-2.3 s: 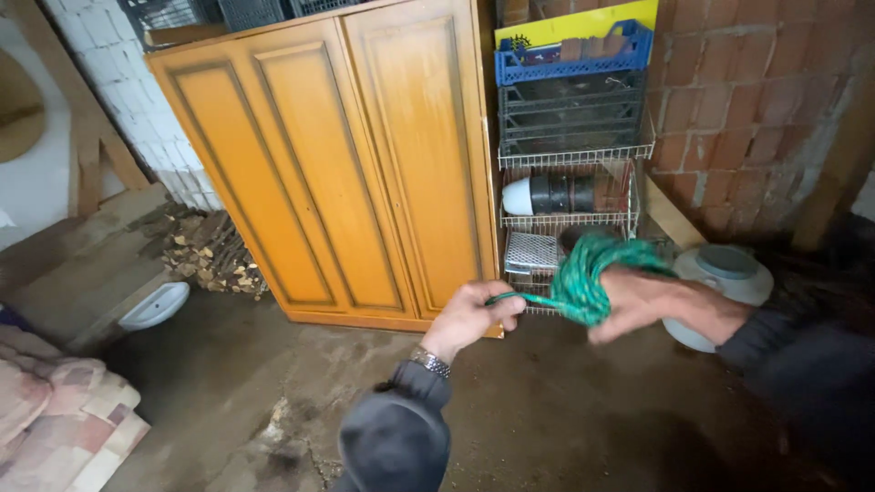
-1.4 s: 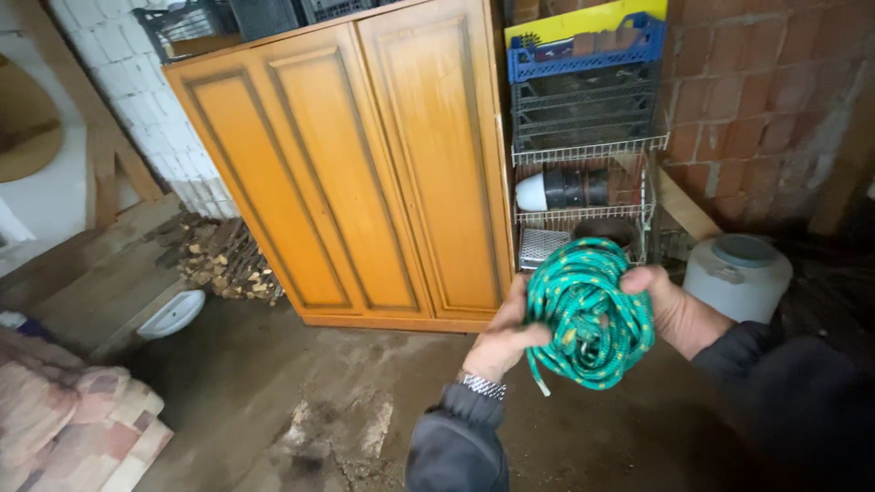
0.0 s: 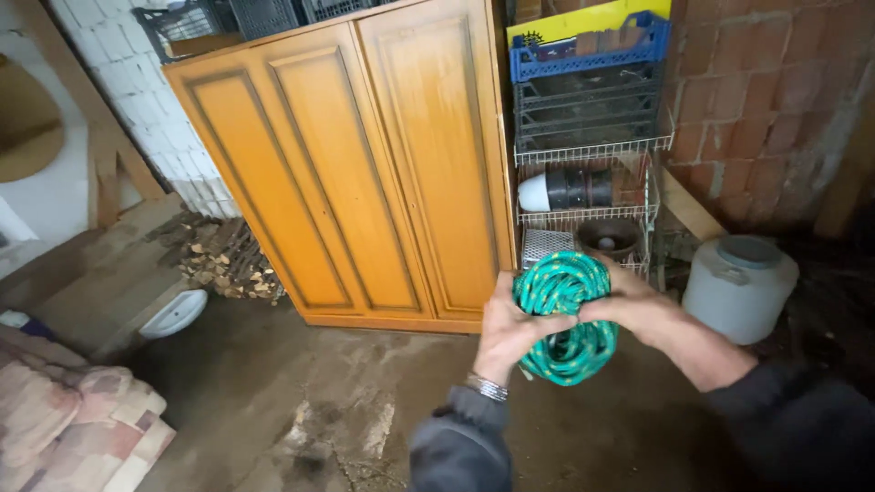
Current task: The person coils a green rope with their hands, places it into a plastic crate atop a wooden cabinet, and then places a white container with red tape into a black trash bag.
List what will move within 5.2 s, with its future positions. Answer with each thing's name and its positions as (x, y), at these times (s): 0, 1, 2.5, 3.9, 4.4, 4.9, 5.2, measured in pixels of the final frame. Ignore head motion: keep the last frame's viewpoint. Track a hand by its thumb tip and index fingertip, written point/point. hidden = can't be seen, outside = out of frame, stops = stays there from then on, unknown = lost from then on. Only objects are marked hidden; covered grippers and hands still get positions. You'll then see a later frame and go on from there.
green coiled rope: (565, 317) (633, 330) (543, 307) (521, 309) (520, 310) (471, 305) (473, 330)
left hand: (572, 321)/(533, 278) (537, 298)/(539, 297) (527, 303)/(502, 292) (510, 306)/(497, 277) (512, 310)/(493, 273) (469, 302)/(433, 285) (468, 319)/(441, 302)
right hand: (583, 315)/(567, 257) (608, 296)/(583, 294) (551, 306)/(549, 277) (552, 314)/(540, 312) (529, 314)/(533, 303) (557, 306)/(556, 309) (578, 287)/(573, 299)

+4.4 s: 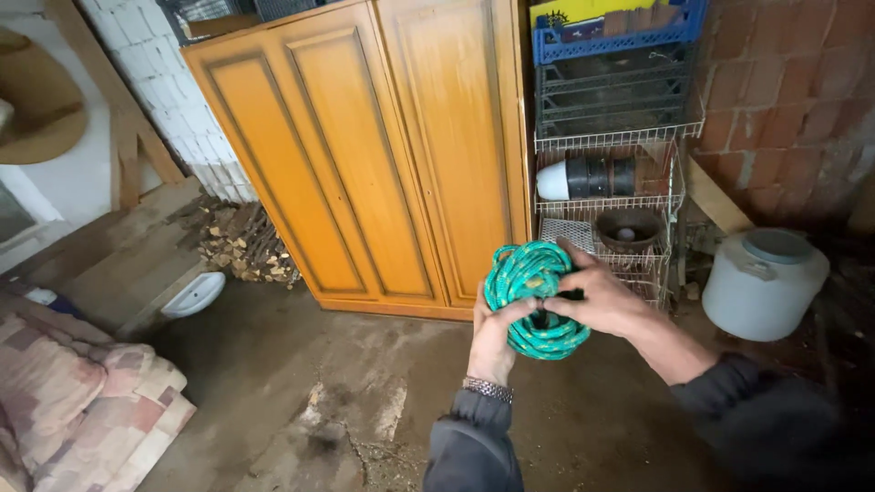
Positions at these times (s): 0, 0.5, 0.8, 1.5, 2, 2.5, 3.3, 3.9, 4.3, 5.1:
green coiled rope: (537, 301) (488, 294) (489, 320) (556, 351) (553, 344) (525, 308) (521, 316) (536, 310) (537, 309) (544, 288)
left hand: (530, 300)/(511, 262) (485, 292)/(449, 274) (483, 309)/(457, 291) (539, 327)/(543, 301) (531, 334)/(532, 294) (511, 309)/(501, 266) (505, 310)/(494, 279) (513, 306)/(469, 292) (530, 313)/(522, 302) (503, 312)/(503, 312)
right hand: (546, 305)/(551, 294) (576, 297)/(575, 300) (600, 277)/(595, 290) (533, 154)/(523, 156) (538, 278)/(530, 280) (551, 312)/(548, 309) (562, 272)/(535, 279) (563, 285)/(535, 279) (556, 285)/(533, 278) (543, 269)/(558, 229)

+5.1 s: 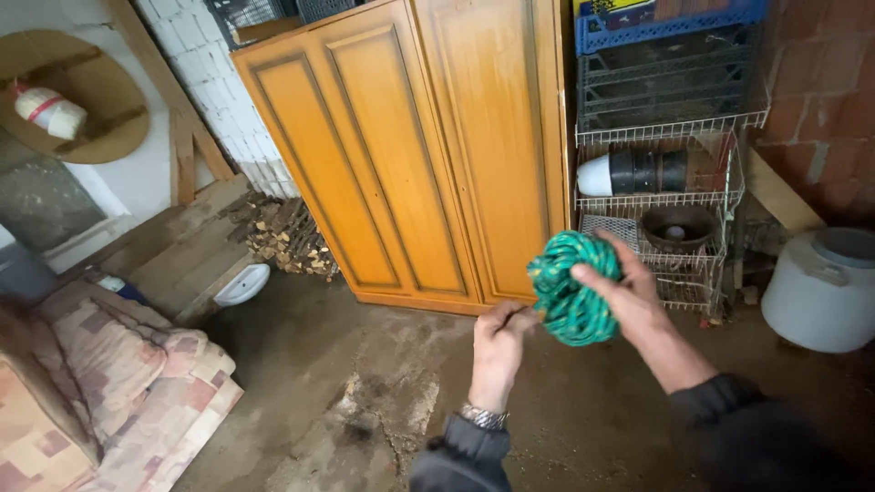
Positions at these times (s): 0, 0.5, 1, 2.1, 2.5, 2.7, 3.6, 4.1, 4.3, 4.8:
green coiled rope: (574, 288) (563, 269) (539, 269) (454, 169) (408, 152) (356, 152) (257, 126) (225, 72) (231, 56) outside
left hand: (531, 312)/(531, 311) (568, 348)/(566, 348) (506, 323)/(506, 315) (452, 165)/(445, 168) (396, 147)/(403, 150) (346, 146)/(359, 153) (240, 132)/(260, 133) (216, 94)/(232, 94) (239, 98)/(245, 94) (254, 84)/(257, 83)
right hand: (573, 269)/(591, 228) (566, 234)/(584, 213) (543, 238)/(550, 206) (462, 174)/(453, 149) (417, 176)/(399, 138) (370, 166)/(350, 133) (272, 134)/(248, 113) (236, 87)/(223, 60) (242, 72)/(231, 46) (242, 12)/outside

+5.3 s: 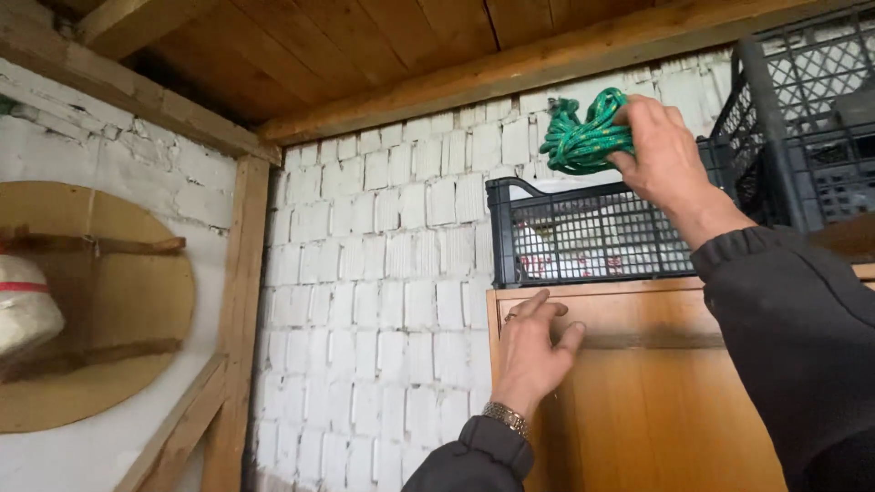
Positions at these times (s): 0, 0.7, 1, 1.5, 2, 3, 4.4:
green coiled rope: (588, 134) (559, 157) (563, 154) (567, 172) (577, 181) hidden hidden
left hand: (577, 329)/(562, 313) (549, 267)/(541, 255) (549, 268)/(542, 257) (556, 271)/(550, 260) (557, 287)/(552, 278) (577, 468)/(578, 457) outside
right hand: (611, 157)/(619, 115) (584, 165)/(592, 136) (591, 163)/(600, 140) (565, 146)/(559, 134) (571, 147)/(573, 143) (535, 363)/(539, 335) outside

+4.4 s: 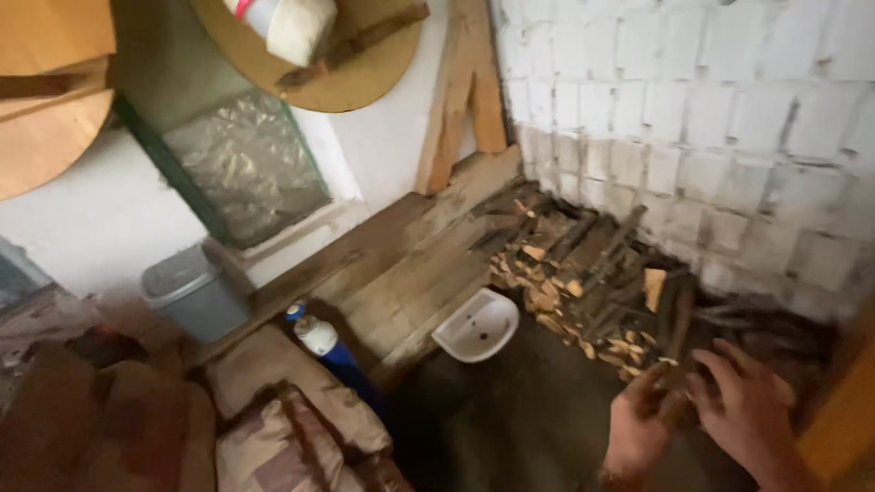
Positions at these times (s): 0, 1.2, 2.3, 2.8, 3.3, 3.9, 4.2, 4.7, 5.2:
white container with red tape and red lid: (284, 19) (284, 19) (284, 19) (278, 15) (266, 8) outside outside outside outside
left hand: (684, 403)/(681, 377) (373, 151)/(359, 149) (211, 2)/outside outside outside outside outside outside outside
right hand: (693, 382)/(699, 365) (389, 111)/(385, 64) (310, 68)/(325, 7) (298, 62)/(327, 14) (277, 53)/(312, 13) (280, 15)/outside (279, 1)/outside outside outside

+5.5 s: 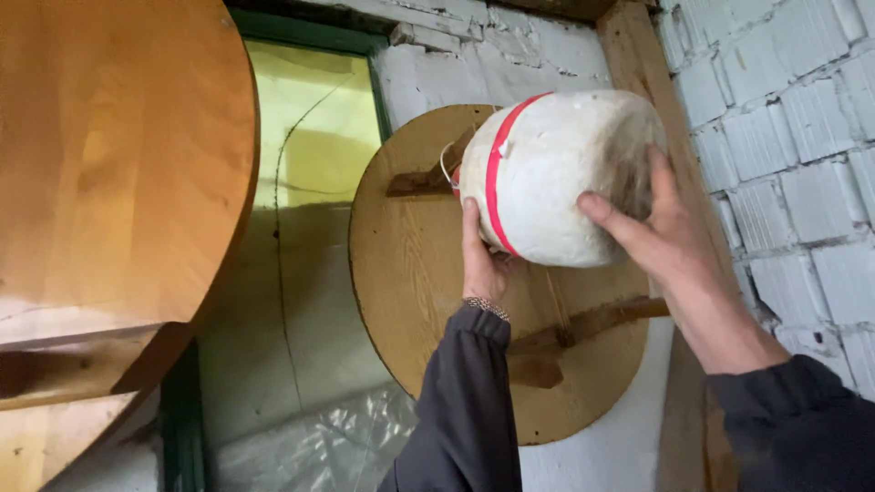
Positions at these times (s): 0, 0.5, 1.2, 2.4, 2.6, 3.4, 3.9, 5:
white container with red tape and red lid: (559, 179) (580, 175) (580, 205) (623, 237) (669, 279) outside outside hidden
left hand: (464, 203)/(496, 193) (490, 171)/(468, 177) (514, 132)/(500, 134) (522, 185)/(528, 185) (566, 219)/(566, 202) (823, 455)/(797, 428) outside unknown
right hand: (588, 207)/(658, 147) (639, 177)/(675, 146) (663, 178)/(665, 193) (657, 328)/(722, 261) (693, 383)/(745, 324) outside outside unknown

